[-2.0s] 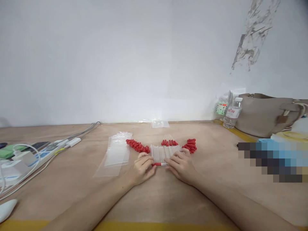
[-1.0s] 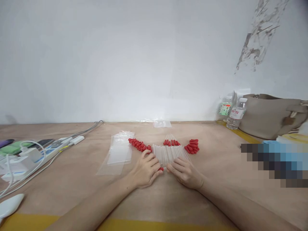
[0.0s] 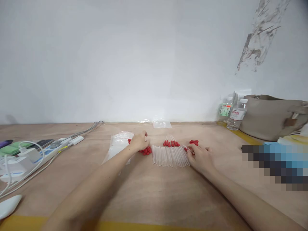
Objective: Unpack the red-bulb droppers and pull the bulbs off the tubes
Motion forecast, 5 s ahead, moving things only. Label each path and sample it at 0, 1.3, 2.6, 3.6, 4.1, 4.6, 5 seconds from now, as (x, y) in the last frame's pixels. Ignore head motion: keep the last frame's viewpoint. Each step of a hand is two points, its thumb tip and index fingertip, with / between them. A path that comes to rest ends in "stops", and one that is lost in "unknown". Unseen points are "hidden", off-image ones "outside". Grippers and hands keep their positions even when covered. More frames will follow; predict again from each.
red rubber dropper bulb: (165, 144) (162, 138) hidden hidden (128, 132) (138, 137) hidden
clear dropper tube: (167, 137) (167, 133) (164, 164) (174, 150) hidden hidden hidden
left hand: (147, 141)/(147, 136) (161, 140)/(158, 142) (162, 166)/(164, 163) (141, 150)/(141, 155) (129, 135)/(132, 134) (141, 139)/(139, 140) (142, 148)/(141, 149)
right hand: (191, 150)/(188, 150) (189, 149)/(188, 146) (167, 166)/(165, 164) (179, 156)/(173, 150) (171, 153)/(168, 153) (162, 161)/(165, 157) (182, 140)/(180, 141)

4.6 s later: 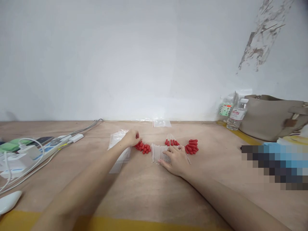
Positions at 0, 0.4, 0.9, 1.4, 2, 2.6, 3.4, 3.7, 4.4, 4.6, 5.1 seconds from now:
red rubber dropper bulb: (177, 144) (177, 144) (176, 143) (175, 146) (173, 167) (176, 165) (194, 138) (192, 141) hidden hidden hidden
clear dropper tube: hidden hidden hidden (166, 144) (165, 165) (163, 164) (153, 157) hidden hidden hidden hidden
red rubber dropper bulb: (175, 142) (175, 142) (175, 142) (175, 142) (175, 142) (175, 142) (175, 142) (175, 142) (175, 143) (174, 144) (174, 150)
left hand: (141, 138)/(138, 138) (141, 146)/(140, 147) (147, 161)/(144, 164) (148, 162)/(151, 156) (162, 164)/(163, 163) (156, 163)/(157, 164) (155, 156)/(159, 155) (161, 161)/(162, 155) (157, 162)/(160, 157) (157, 161)/(160, 157) (157, 160)/(162, 151)
right hand: (160, 160)/(164, 156) (181, 139)/(179, 140) (177, 141)/(178, 142) (175, 146)/(172, 143) (170, 167)/(169, 167) (180, 163)/(176, 162) (197, 140)/(197, 139) (196, 140)/(196, 139) (176, 140)/(178, 142) (175, 143)/(176, 143) (172, 148)/(169, 146)

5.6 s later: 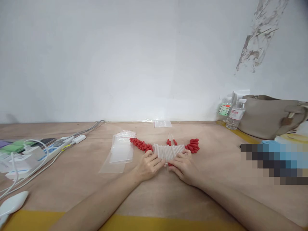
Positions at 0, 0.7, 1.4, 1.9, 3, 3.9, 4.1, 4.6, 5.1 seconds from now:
red rubber dropper bulb: (171, 165) (172, 165) (194, 142) hidden hidden hidden hidden hidden hidden
clear dropper tube: (165, 163) (166, 165) (159, 145) hidden hidden hidden hidden hidden hidden
red rubber dropper bulb: (175, 142) (175, 142) (175, 142) (175, 142) (176, 135) (171, 163) (170, 165) (170, 166) (168, 167)
clear dropper tube: (172, 137) (172, 137) (172, 137) (172, 137) (171, 130) (165, 163) (165, 164) stops
left hand: (165, 164)/(164, 162) (165, 165)/(160, 166) (156, 150)/(162, 145) (162, 155)/(165, 154) (161, 160)/(163, 152) (164, 162)/(163, 163) (164, 164)/(161, 167) (164, 165)/(160, 171) (164, 165)/(161, 171)
right hand: (170, 165)/(169, 166) (178, 166)/(172, 164) (193, 144)/(191, 140) (187, 147)/(188, 148) (174, 137)/(176, 137) (168, 164)/(169, 164) (169, 166)/(170, 165) (171, 167)/(170, 165) (169, 166)/(169, 167)

